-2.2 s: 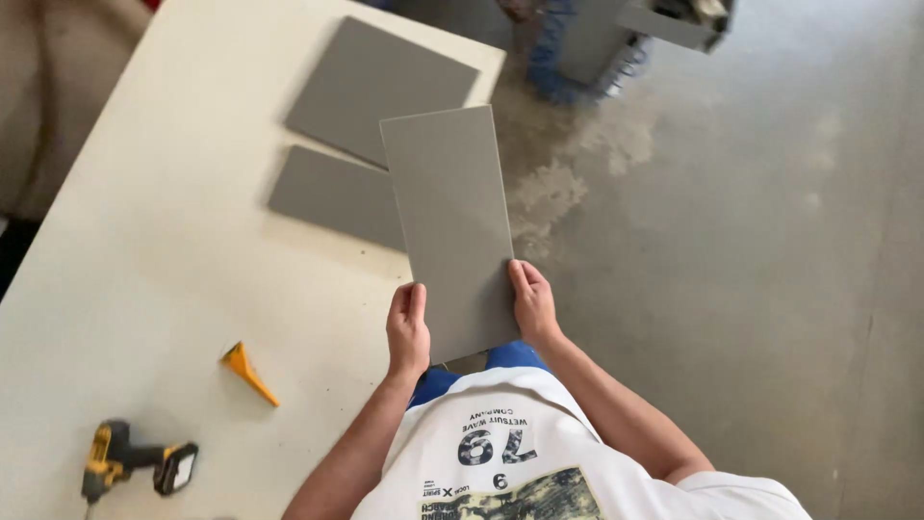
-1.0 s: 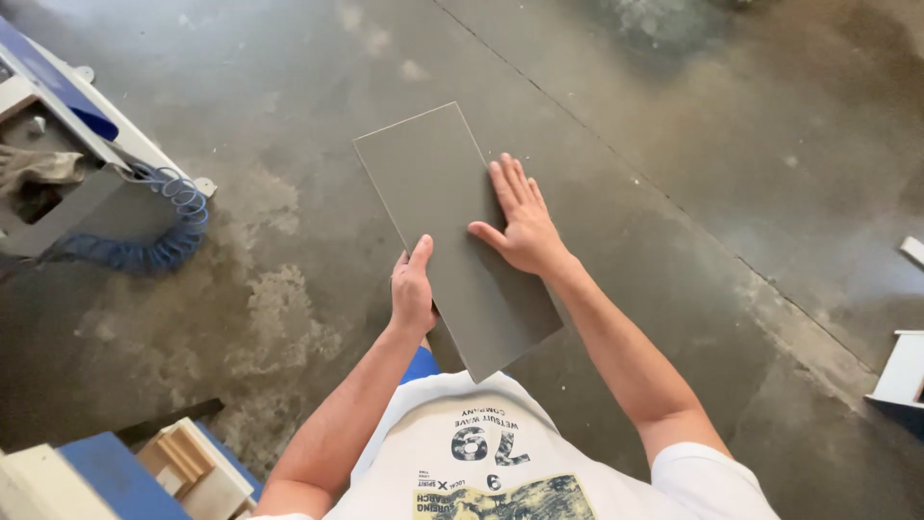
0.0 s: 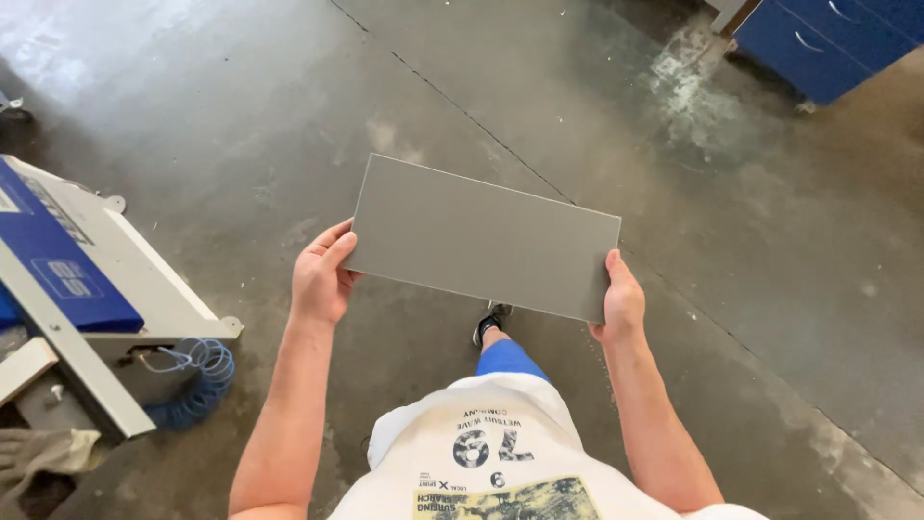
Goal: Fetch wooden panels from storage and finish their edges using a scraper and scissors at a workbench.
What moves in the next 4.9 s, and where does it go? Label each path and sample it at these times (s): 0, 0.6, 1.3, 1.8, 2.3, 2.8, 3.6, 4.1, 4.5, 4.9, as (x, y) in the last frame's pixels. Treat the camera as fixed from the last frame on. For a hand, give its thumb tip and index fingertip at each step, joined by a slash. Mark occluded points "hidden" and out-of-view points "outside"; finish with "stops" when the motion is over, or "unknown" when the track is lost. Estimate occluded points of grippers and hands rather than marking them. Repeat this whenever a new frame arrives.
narrow gray rectangular panel: (484, 238) (572, 16) outside outside outside outside outside outside outside outside
left hand: (349, 236)/(355, 223) outside outside outside outside outside outside outside outside outside
right hand: (615, 253)/(598, 254) (705, 33)/(679, 27) outside outside outside outside outside outside outside outside

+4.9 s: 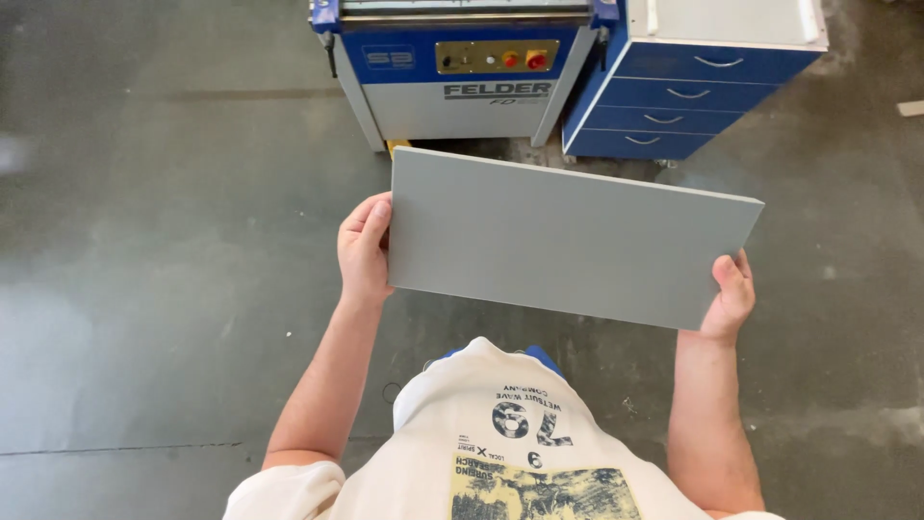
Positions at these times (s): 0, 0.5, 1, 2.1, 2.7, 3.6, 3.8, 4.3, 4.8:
narrow gray rectangular panel: (563, 240) (558, 247) (513, 251) (522, 249) (545, 248) (523, 232) (514, 233) (506, 237) (506, 236)
left hand: (386, 205)/(398, 199) (426, 223)/(411, 207) (366, 172)/(383, 199) (349, 188)/(368, 197) (374, 206)/(396, 199) (360, 183)/(378, 194) (356, 184)/(366, 198) (357, 190)/(358, 206) (360, 186)/(361, 197)
right hand: (720, 260)/(718, 236) (705, 262)/(698, 237) (659, 275)/(669, 247) (676, 274)/(688, 240) (691, 249)/(689, 232) (739, 228)/(661, 215) (736, 230)/(659, 218) (732, 241)/(653, 222) (744, 255)/(659, 225)

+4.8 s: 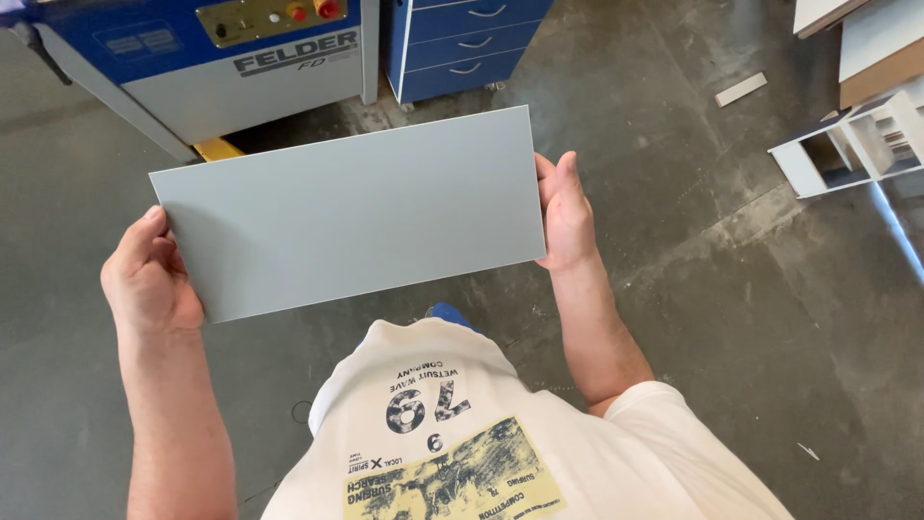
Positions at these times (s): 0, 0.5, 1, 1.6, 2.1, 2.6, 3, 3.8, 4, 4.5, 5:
narrow gray rectangular panel: (357, 214) (377, 217) (406, 214) (354, 164) (325, 198) (336, 259) (352, 246) (402, 227) (394, 235) (353, 246) (391, 245)
left hand: (159, 215)/(166, 228) (172, 224)/(178, 212) (223, 234)/(213, 212) (126, 280)/(237, 219) (289, 172)/(274, 191) (364, 242)/(324, 245) (239, 270)/(219, 258) (311, 273)/(307, 265) (295, 273)/(275, 247) (202, 222)/(165, 211) (410, 225)/(382, 228)
right hand: (573, 156)/(498, 152) (531, 181)/(525, 151) (525, 177)/(528, 159) (523, 178)/(501, 180) (427, 275)/(421, 270) (415, 224)/(442, 212) (431, 235)/(457, 225) (488, 165)/(477, 173) (496, 168)/(485, 175) (466, 192)/(472, 197) (471, 215)/(487, 219)

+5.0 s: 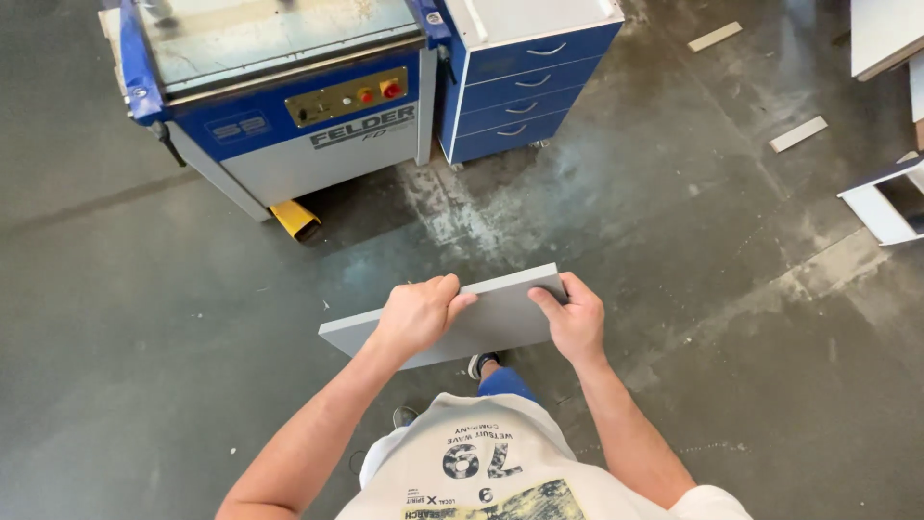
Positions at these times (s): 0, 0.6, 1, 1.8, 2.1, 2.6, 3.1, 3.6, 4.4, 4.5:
narrow gray rectangular panel: (455, 321) (545, 171) (552, 98) (519, 21) (513, 28) (513, 16) outside outside hidden hidden
left hand: (472, 301)/(445, 302) (515, 159)/(489, 169) (479, 93)/(454, 109) (466, 24)/(453, 25) (458, 39)/(444, 45) (466, 21)/(450, 29) (500, 34)/(494, 42) (659, 170)/(684, 165) outside/(920, 493) outside
right hand: (530, 289)/(545, 293) (606, 156)/(615, 168) (619, 77)/(620, 83) (564, 20)/(572, 23) (550, 23)/(565, 25) (547, 23)/(561, 22) (587, 71)/(586, 81) (686, 170)/(663, 158) outside outside

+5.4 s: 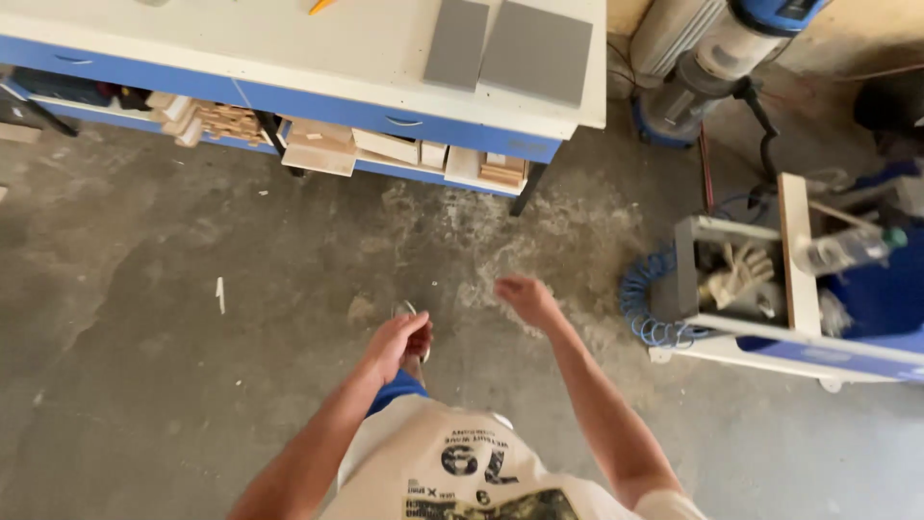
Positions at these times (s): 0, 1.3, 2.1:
narrow gray rectangular panel: (456, 43) outside (452, 150)
left hand: (428, 317)/(429, 327) (450, 79)/(445, 107) (444, 313)/(452, 348)
right hand: (497, 291)/(497, 285) outside (392, 179)/(382, 187)

